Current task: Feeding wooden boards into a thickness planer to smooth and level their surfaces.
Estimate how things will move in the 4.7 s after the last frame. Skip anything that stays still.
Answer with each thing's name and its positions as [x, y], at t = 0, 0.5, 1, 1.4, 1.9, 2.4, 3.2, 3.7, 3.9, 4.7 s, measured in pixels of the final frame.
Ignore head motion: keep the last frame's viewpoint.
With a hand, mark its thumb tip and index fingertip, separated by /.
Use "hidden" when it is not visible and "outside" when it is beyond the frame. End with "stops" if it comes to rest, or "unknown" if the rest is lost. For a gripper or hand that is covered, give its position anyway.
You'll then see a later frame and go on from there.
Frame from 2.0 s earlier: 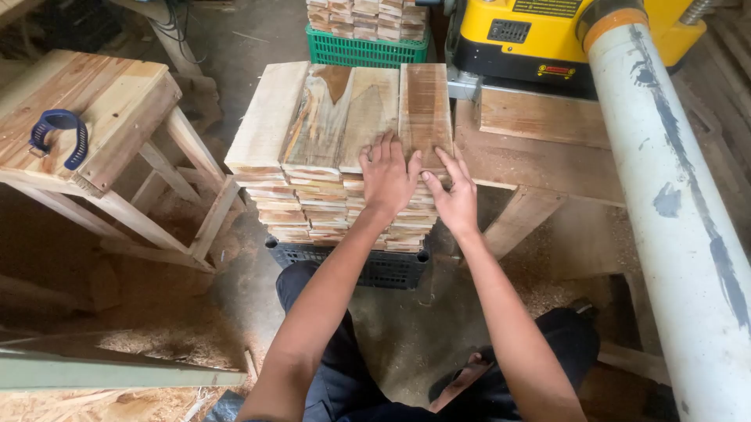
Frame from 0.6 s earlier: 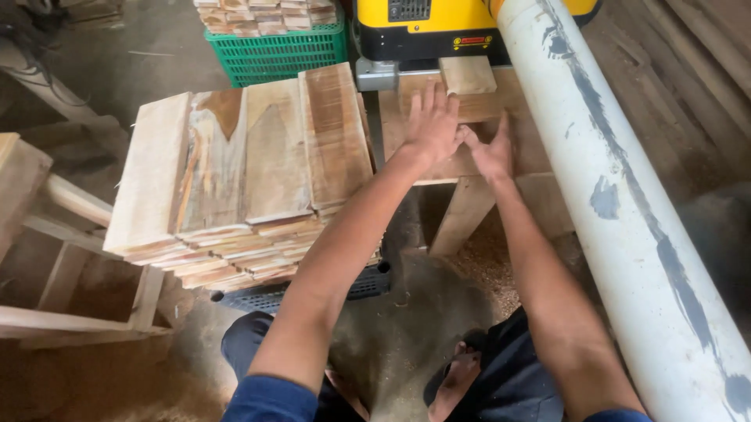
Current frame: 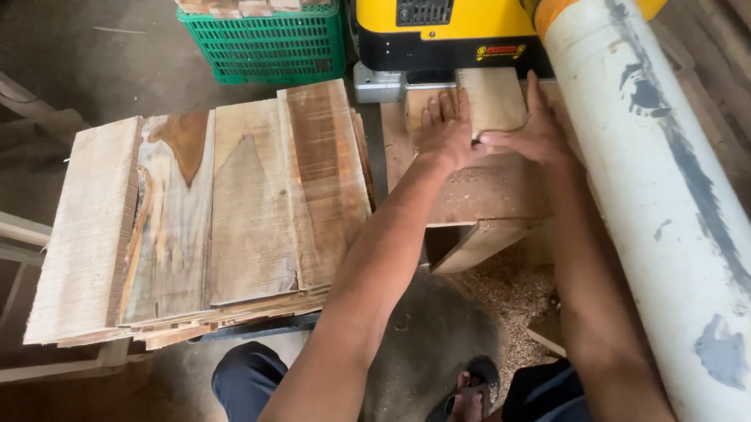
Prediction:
pale cream wooden board: [492, 98] [482, 116] [471, 145] [423, 176] [222, 235] [227, 221] [235, 205] [236, 208] [239, 208] [243, 206]
left hand: [492, 144]/[461, 94] [470, 179]/[473, 106] [459, 217]/[459, 149] [439, 243]/[419, 168] [280, 326]/[211, 232] [274, 307]/[207, 208] [269, 294]/[222, 205] [268, 303]/[229, 221] [270, 310]/[230, 223] [440, 228]/[397, 184]
right hand: [478, 139]/[534, 71] [461, 174]/[492, 108] [455, 228]/[482, 164] [419, 256]/[440, 187] [230, 341]/[239, 254] [228, 334]/[238, 243] [225, 328]/[243, 239] [234, 311]/[246, 239] [243, 317]/[250, 245] [429, 207]/[457, 180]

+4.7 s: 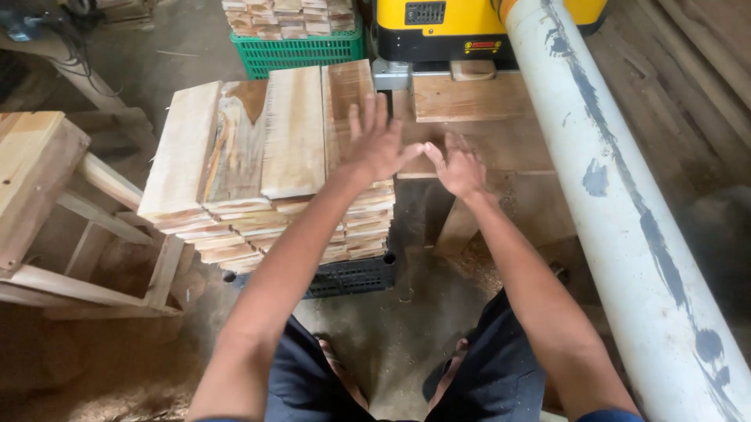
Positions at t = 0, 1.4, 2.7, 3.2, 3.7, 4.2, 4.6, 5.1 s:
brown and tan wooden board: [473, 70] [462, 89] [226, 144] [235, 138] stops
left hand: [428, 146]/[400, 125] [459, 148]/[453, 92] [250, 210]/[208, 148] [246, 214]/[208, 143] [259, 209]/[224, 155] [304, 204]/[282, 169] [393, 186]/[380, 150] [392, 188]/[378, 149]
right hand: [423, 144]/[447, 135] [448, 129]/[469, 92] [232, 197]/[231, 163] [229, 201]/[234, 172] [261, 210]/[264, 178] [325, 214]/[317, 169] [343, 224]/[341, 185] [338, 223]/[338, 178]

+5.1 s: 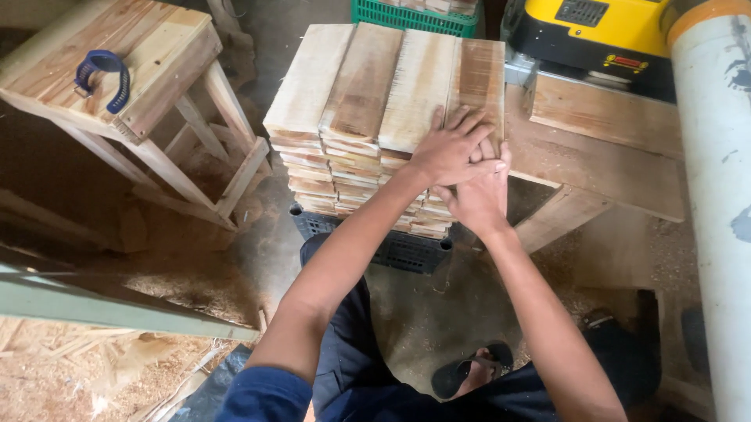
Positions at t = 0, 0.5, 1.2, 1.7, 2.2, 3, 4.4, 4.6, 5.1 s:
reddish-brown wooden board: hidden [625, 91] [625, 91] [610, 102] [599, 112] [542, 90] [474, 94] stops
left hand: [496, 171]/[494, 130] [508, 152]/[496, 133] [622, 142]/[604, 100] [589, 150]/[585, 106] [582, 165]/[576, 114] [547, 150]/[535, 116] [464, 110]/[449, 99] stops
right hand: [432, 188]/[448, 146] [456, 183]/[466, 154] [608, 139]/[647, 140] [589, 136]/[633, 111] [572, 156]/[603, 131] [535, 157]/[551, 130] [460, 163]/[480, 130] [468, 156]/[482, 130] [466, 154]/[483, 130]

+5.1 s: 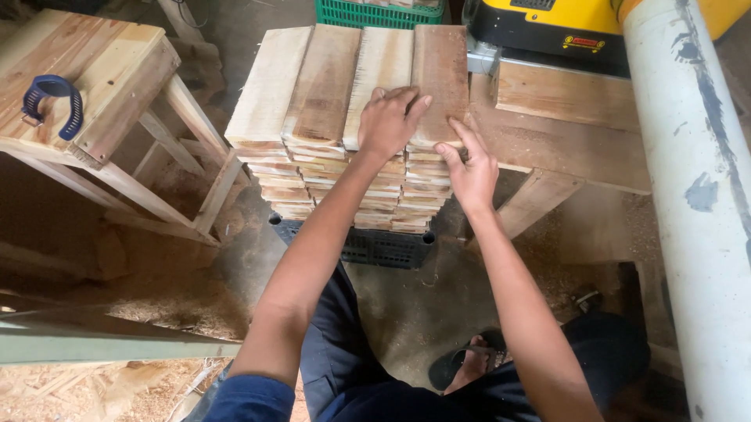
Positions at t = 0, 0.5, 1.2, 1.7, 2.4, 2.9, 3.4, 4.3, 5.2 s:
orange-streaked wooden board: hidden [585, 63] [585, 63] [576, 76] [559, 102] [516, 62] [381, 77] stops
left hand: [429, 98]/[420, 92] [430, 104]/[420, 101] [563, 110]/[548, 96] [567, 130]/[554, 82] [503, 165]/[538, 116] [485, 145]/[504, 72] [364, 145]/[355, 76] [377, 153]/[356, 90] outside
right hand: [436, 145]/[450, 119] [449, 148]/[459, 116] [569, 116]/[615, 103] [543, 127]/[577, 85] [518, 158]/[556, 125] [482, 140]/[519, 96] [366, 147]/[371, 105] [376, 142]/[377, 109] [381, 169]/[384, 118]

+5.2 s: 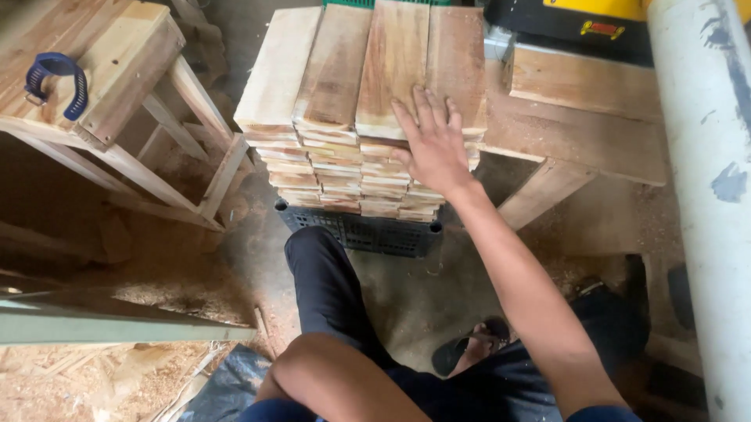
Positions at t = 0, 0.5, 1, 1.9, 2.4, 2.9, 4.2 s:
rough dark brown wooden board: hidden [596, 50] [596, 50] [579, 64] [575, 81] [544, 65] [330, 48]
left hand: outside [546, 373]/[567, 373] [577, 316]/[606, 333] [583, 122]/[560, 64] [566, 114]/[556, 85] [542, 110]/[540, 60] [313, 80]/[306, 53]
right hand: [390, 153]/[394, 99] [384, 148]/[389, 91] [425, 141]/[434, 102] [553, 121]/[590, 65] [541, 141]/[580, 95] [516, 130]/[543, 97] [311, 130]/[320, 69]

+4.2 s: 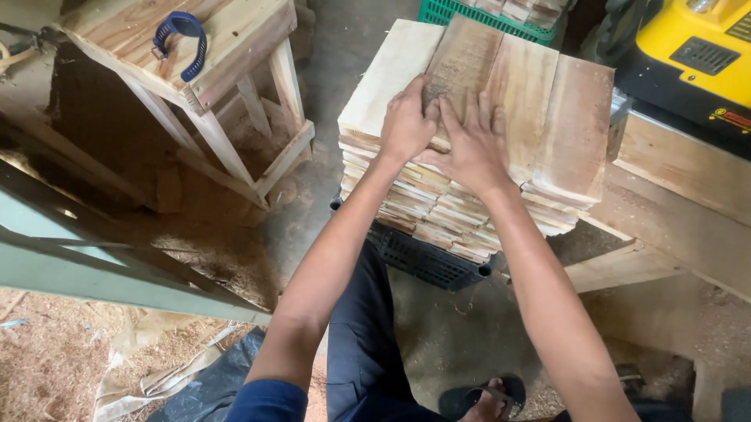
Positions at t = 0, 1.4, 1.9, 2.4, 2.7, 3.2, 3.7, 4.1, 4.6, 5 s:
light tan wooden board: hidden [738, 154] [738, 154] [720, 164] [711, 165] [699, 170] [713, 214] [604, 106] [383, 73] [402, 71]
left hand: [430, 104]/[431, 75] [434, 106]/[435, 91] [661, 192]/[662, 175] [678, 208]/[670, 161] [684, 218]/[686, 156] [650, 227]/[663, 165] [675, 285]/[667, 211] [574, 179]/[579, 85] [370, 130]/[358, 77] [366, 134]/[368, 80]
right hand: [416, 155]/[442, 96] [520, 165]/[525, 131] [691, 204]/[722, 206] [729, 172]/outside [711, 172]/[743, 173] [686, 193]/[714, 187] [716, 250]/outside [545, 183]/[614, 114] [355, 140]/[374, 96] [364, 161]/[365, 122]

